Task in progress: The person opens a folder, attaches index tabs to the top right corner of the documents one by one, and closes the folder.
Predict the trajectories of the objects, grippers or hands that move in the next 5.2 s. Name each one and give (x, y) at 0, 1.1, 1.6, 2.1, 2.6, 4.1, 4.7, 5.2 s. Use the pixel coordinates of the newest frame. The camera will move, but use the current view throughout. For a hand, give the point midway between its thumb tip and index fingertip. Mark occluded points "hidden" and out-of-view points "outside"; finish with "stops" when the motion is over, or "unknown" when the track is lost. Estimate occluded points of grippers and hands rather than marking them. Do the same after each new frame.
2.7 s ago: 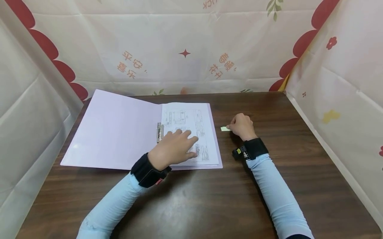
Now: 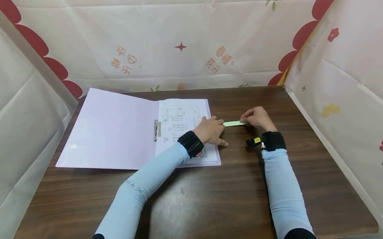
pale green index tab: (239, 123) (227, 113) (207, 102) (204, 101) (203, 101) (207, 100) (124, 91) (124, 91)
left hand: (231, 138) (214, 138) (209, 142) (209, 142) (209, 141) (208, 142) (201, 143) (190, 155)
right hand: (246, 120) (231, 109) (211, 100) (209, 99) (209, 100) (215, 109) (211, 146) (209, 143)

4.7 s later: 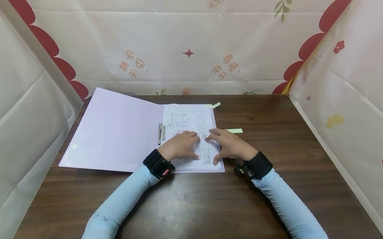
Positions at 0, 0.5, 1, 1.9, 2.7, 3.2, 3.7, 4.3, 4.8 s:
technical drawing sheet: (190, 130) (189, 134) (188, 130) (142, 130) stops
left hand: (205, 149) (194, 160) (183, 153) (137, 166) (189, 143) (188, 144) (199, 144) (239, 142) (239, 141)
right hand: (215, 152) (212, 148) (214, 145) (211, 152) (235, 128) (238, 130) (242, 126) (244, 127) (245, 129)

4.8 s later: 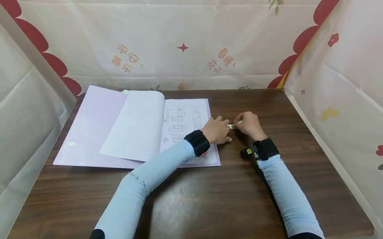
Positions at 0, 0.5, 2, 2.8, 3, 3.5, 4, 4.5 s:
pale green index tab: (236, 123) (251, 121) (205, 101) (202, 101) (201, 101) (202, 101) (203, 101) (123, 90)
left hand: (235, 136) (235, 136) (200, 148) stops
right hand: (241, 124) (254, 121) (209, 98) (207, 100) (207, 100) (209, 99) (210, 98) (210, 123)

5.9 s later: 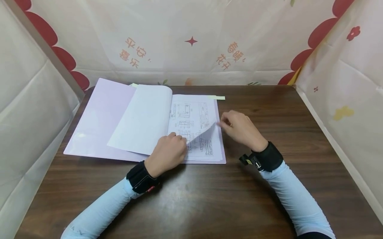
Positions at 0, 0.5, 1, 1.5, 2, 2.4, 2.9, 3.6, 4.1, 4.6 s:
technical drawing sheet: (193, 123) (170, 112) (145, 121) stops
pale green index tab: hidden hidden hidden hidden hidden hidden (236, 123) (238, 125) (243, 124) (258, 115)
left hand: (188, 147) (157, 148) (140, 156) (185, 143) (197, 146) (196, 145) (204, 145) (234, 134) (235, 133) (240, 134)
right hand: (222, 127) (212, 143) (212, 143) (212, 144) (238, 123) (240, 124) (243, 121) (245, 124) (255, 123) (263, 116)

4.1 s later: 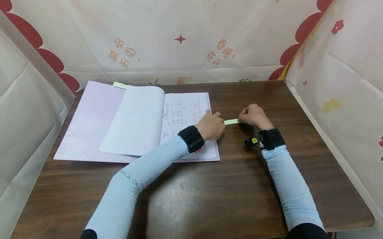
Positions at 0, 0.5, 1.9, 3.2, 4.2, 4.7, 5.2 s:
pale green index tab: (235, 121) (249, 111) (206, 97) (204, 97) (209, 95) stops
left hand: (227, 130) (231, 131) (201, 146) (201, 146) stops
right hand: (246, 119) (253, 112) (212, 95) (214, 92) (217, 97) (210, 144) (209, 141)

